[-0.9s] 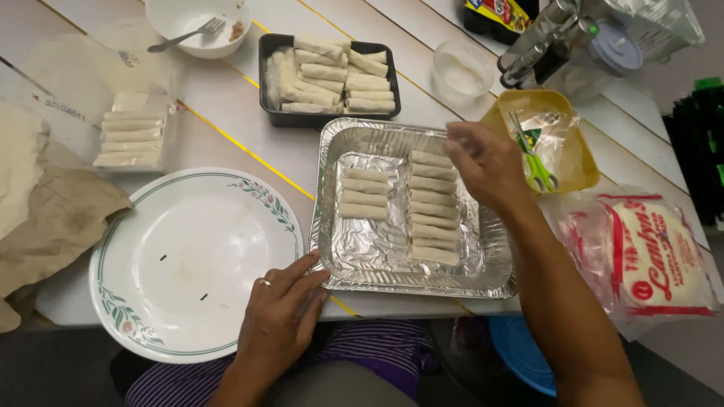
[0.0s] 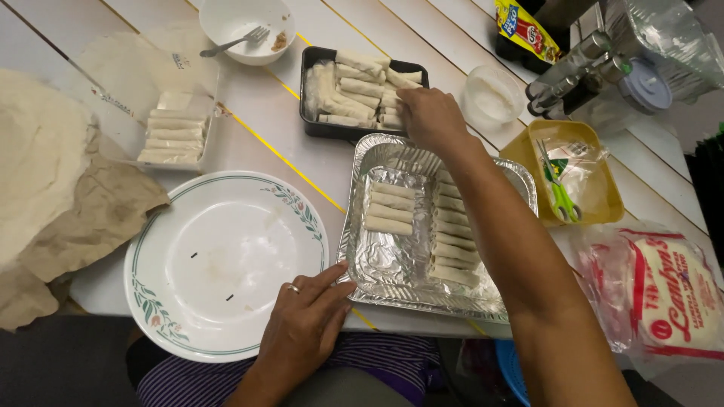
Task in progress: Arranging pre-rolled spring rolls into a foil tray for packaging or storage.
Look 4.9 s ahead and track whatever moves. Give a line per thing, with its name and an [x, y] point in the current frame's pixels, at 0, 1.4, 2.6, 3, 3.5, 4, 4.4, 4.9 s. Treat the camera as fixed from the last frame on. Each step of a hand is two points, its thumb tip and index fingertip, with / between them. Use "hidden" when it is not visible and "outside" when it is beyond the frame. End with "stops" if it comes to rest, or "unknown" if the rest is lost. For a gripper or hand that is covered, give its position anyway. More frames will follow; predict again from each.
white spring roll: [398, 96] [361, 84] [392, 178] [394, 178] [397, 178] [397, 177] [398, 178] [403, 180]
right hand: [401, 104]/[409, 112] [367, 93]/[377, 87] [397, 180]/[410, 188] [411, 174]/[404, 175] [416, 178]/[404, 168] [401, 180]/[394, 171] [407, 179]/[398, 172] [452, 168]/[441, 152]

